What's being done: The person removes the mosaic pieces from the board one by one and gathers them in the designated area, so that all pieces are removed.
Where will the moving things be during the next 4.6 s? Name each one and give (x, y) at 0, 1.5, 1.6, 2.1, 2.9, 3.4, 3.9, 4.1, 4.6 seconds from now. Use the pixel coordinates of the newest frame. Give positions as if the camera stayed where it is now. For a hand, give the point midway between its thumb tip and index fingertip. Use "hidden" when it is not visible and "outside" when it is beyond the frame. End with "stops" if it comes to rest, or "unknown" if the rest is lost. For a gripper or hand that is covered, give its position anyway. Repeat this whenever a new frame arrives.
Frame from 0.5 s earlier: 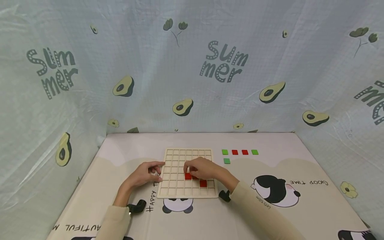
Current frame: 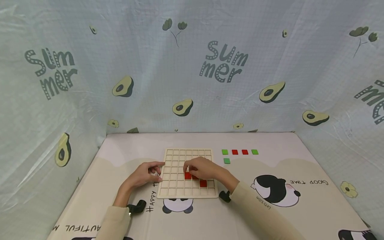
red square mosaic tile: (188, 176) (213, 162) (216, 162) (227, 161) (238, 161) stops
right hand: (184, 173) (210, 160) (214, 159) (226, 158) (236, 157) (235, 159) stops

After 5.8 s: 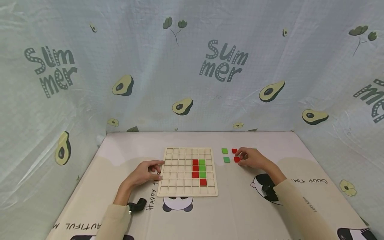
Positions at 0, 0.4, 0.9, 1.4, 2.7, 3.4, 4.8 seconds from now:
right hand: (234, 160) (233, 158) (220, 156) (202, 158) (192, 162) (191, 162) (194, 159)

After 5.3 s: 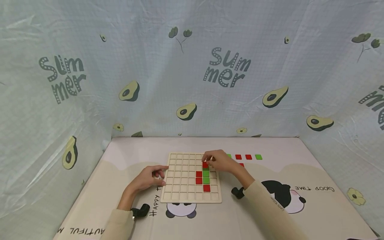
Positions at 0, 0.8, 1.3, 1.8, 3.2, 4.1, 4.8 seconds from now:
red square mosaic tile: (205, 165) (225, 160) (238, 160) (247, 161) (252, 165) stops
right hand: (202, 162) (223, 159) (235, 159) (245, 159) (249, 164) stops

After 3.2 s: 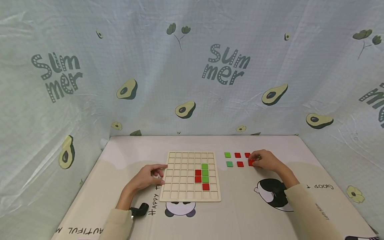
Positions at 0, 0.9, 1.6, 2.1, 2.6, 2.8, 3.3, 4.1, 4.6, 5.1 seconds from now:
right hand: (248, 162) (247, 164) (247, 163) (247, 164) (247, 163) (245, 160) (229, 158) (201, 165) (195, 169) (195, 171)

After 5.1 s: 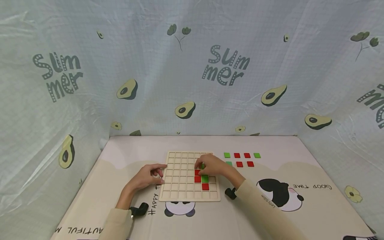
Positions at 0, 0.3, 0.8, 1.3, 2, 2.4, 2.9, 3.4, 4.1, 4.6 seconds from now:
red square mosaic tile: (197, 173) (197, 173) (197, 173) (197, 173) (197, 173) (197, 173) (199, 171) (206, 167) (220, 164) (233, 161)
right hand: (194, 171) (195, 172) (195, 172) (194, 172) (194, 170) (194, 170) (196, 168) (203, 165) (218, 161) (231, 159)

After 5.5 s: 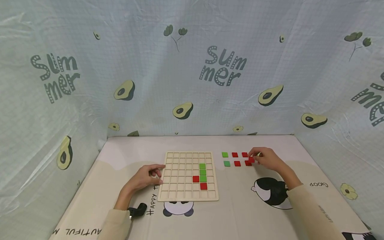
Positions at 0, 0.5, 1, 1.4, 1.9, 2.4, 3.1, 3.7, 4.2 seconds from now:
red square mosaic tile: (251, 159) (259, 161) (259, 162) (259, 162) (258, 162) (258, 162) (259, 163) hidden hidden
right hand: (249, 157) (256, 158) (257, 160) (256, 161) (256, 161) (256, 163) (255, 163) (247, 159) (229, 160)

